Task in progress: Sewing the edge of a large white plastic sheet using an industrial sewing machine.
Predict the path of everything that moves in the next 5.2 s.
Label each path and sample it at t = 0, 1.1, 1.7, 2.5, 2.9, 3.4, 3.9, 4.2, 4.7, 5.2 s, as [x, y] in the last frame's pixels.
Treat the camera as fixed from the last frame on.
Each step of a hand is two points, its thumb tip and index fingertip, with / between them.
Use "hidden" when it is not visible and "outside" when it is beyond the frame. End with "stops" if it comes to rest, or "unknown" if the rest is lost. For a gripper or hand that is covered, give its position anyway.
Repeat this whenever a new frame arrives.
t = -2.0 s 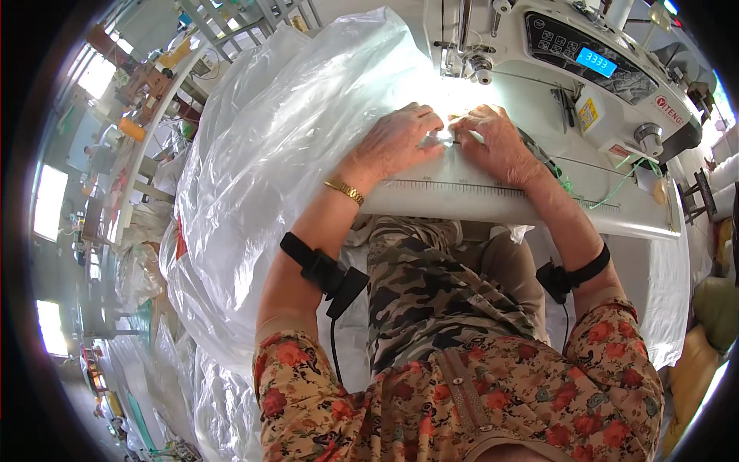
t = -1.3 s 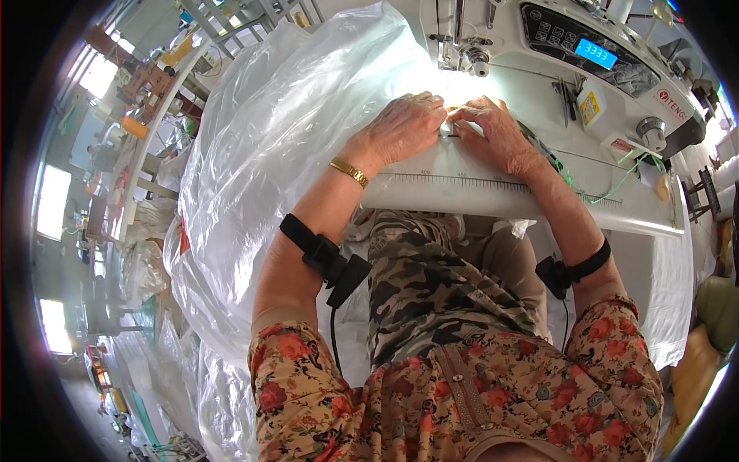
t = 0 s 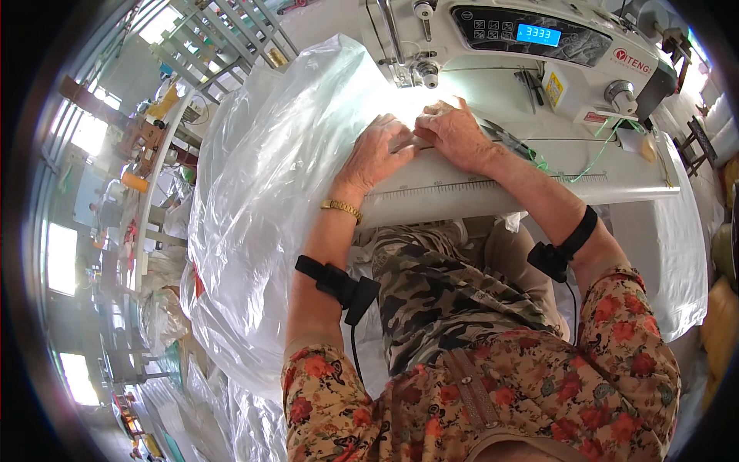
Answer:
large white plastic sheet: [277, 173] [282, 177] [283, 169] [279, 180] [271, 195] [297, 194] [310, 213] [298, 237] stops
left hand: [409, 143]/[406, 135] [409, 124]/[401, 118] [397, 140]/[397, 137] [398, 124]/[396, 121] [393, 123]/[393, 122] [251, 161]/[233, 150] [249, 206]/[245, 205] [197, 246]/[192, 249] [289, 182]/[284, 155] [309, 189]/[291, 171]
right hand: [424, 134]/[424, 134] [425, 131]/[424, 126] [424, 127]/[424, 126] [441, 133]/[436, 130] [436, 129]/[437, 123] [432, 129]/[437, 126] [433, 136]/[432, 125] [444, 204]/[439, 194] [351, 334]/[338, 328] [377, 245]/[368, 248]

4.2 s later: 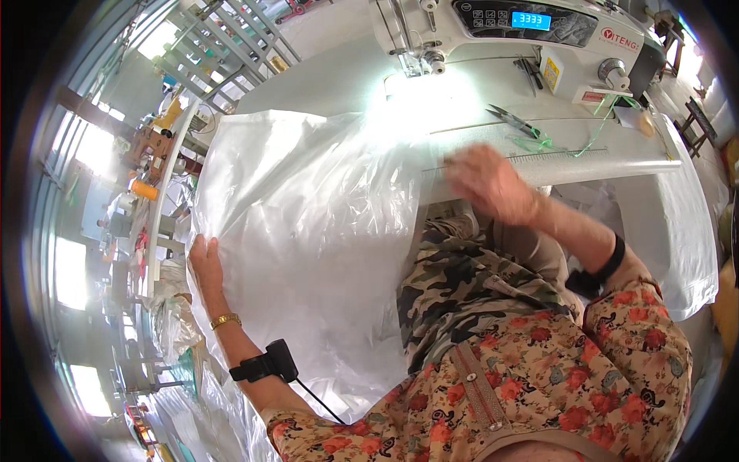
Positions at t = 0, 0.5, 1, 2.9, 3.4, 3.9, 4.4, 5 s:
large white plastic sheet: [314, 231] [321, 226] [321, 227] [312, 210] [318, 225] [316, 254] [314, 265] [330, 223]
left hand: [213, 242]/[208, 246] [308, 169]/[302, 145] [325, 181]/[306, 165] [418, 132]/[402, 118] [420, 155]/[413, 143] [431, 268]/[427, 268] [427, 279]/[422, 264] [447, 268]/[448, 250]
right hand: [458, 184]/[453, 174] [374, 317]/[359, 313] [394, 232]/[386, 235] [430, 271]/[424, 276] [435, 295]/[420, 296] [433, 305]/[438, 301] [446, 294]/[442, 285] [423, 139]/[428, 125]

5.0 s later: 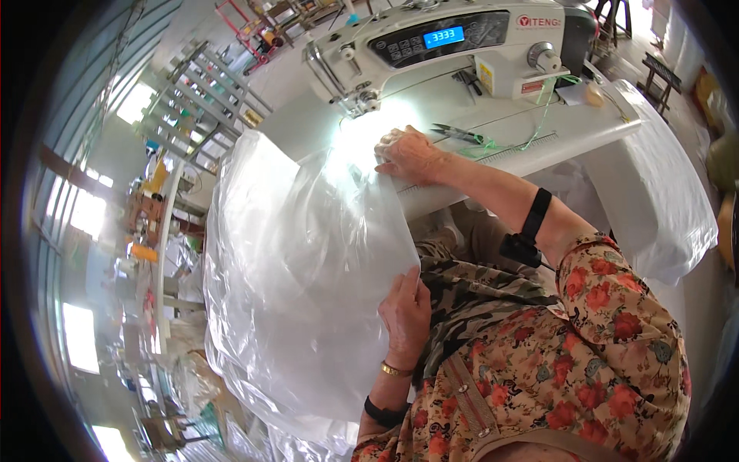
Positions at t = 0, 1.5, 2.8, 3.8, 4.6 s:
large white plastic sheet: [309, 260] [315, 253] [321, 260] [310, 265] [296, 279]
left hand: [420, 283]/[418, 267] [308, 214]/[291, 204] unknown
right hand: [380, 170]/[383, 156] [387, 258]/[377, 249] [412, 324]/[408, 329] [430, 354]/[437, 348] [391, 170]/[387, 152]

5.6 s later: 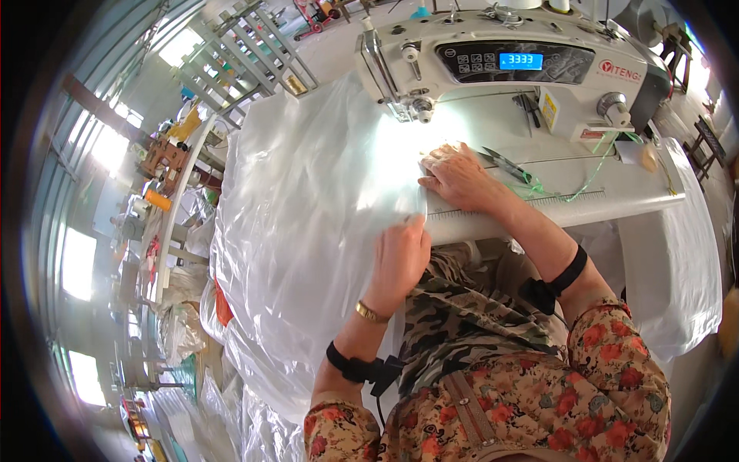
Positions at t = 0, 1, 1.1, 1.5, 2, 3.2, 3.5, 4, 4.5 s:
large white plastic sheet: [314, 219] [305, 251] [312, 241] [320, 250] [323, 241] [335, 261] [331, 275] stops
left hand: [421, 229]/[417, 231] [347, 205]/[332, 187] [347, 205]/[332, 187] [348, 204]/[332, 187] [349, 204]/[332, 187] [417, 309]/[397, 278] [374, 311]/[348, 297] [406, 330]/[404, 330] [370, 326]/[362, 325]
right hand: [425, 181]/[430, 170] [434, 260]/[424, 250] [428, 267]/[420, 262] [387, 304]/[382, 307] [371, 291]/[369, 289] [414, 352]/[407, 356] [414, 346]/[406, 354] [418, 349]/[410, 359] [416, 355]/[409, 362]

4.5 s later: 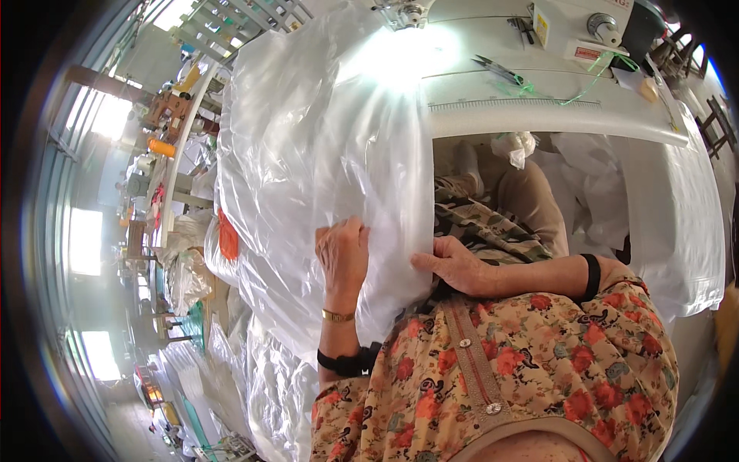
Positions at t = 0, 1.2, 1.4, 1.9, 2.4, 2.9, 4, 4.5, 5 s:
large white plastic sheet: [326, 173] [314, 186] [310, 194] [324, 168] [320, 131] [302, 130] [291, 132] [283, 128] [279, 126]
black thread snips with green cord: [500, 70] [500, 70] [500, 70] [500, 70] [500, 70] [500, 70] [500, 70] [444, 81] [403, 62]
left hand: [366, 230]/[359, 228] [409, 238]/[409, 228] [414, 248]/[406, 218] [442, 247]/[439, 225] [422, 200]/[427, 187] [415, 124]/[412, 130] [387, 70]/[387, 72] [372, 85]/[370, 78] [372, 83]/[373, 76]
right hand: [413, 257]/[406, 267] [435, 250]/[437, 247] [426, 109]/[428, 98] [418, 82]/[424, 68] [417, 84]/[425, 77] [418, 83]/[423, 79] [473, 75]/[477, 54] [465, 87]/[460, 78] [408, 75]/[421, 75]

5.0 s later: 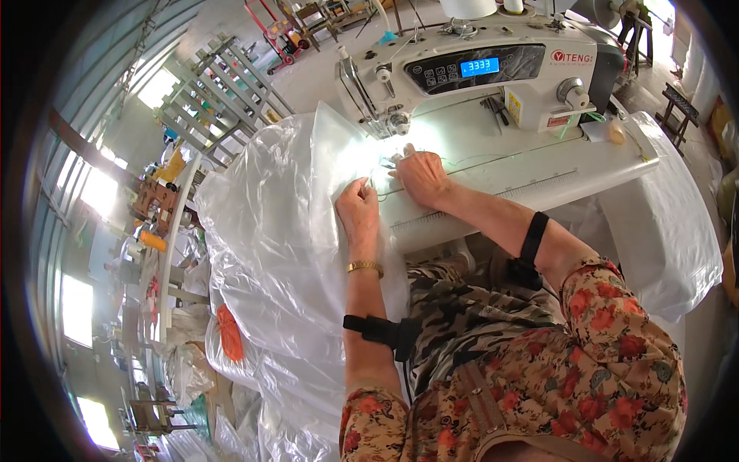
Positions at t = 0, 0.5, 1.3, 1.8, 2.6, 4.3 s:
large white plastic sheet: [283, 237] [284, 237] [332, 290] [340, 320] [317, 333] [315, 372]
black thread snips with green cord: [394, 165] [419, 171] [480, 139] stops
left hand: [367, 189]/[366, 181] [370, 187]/[368, 183] [299, 305]/[296, 294] [392, 381]/[379, 390] [314, 448]/[316, 414] [230, 273]/[205, 233]
right hand: [398, 176]/[409, 173] [421, 181]/[429, 175] [373, 187]/[371, 177] [376, 185]/[374, 174] [311, 240]/[326, 190] [308, 305]/[332, 305]

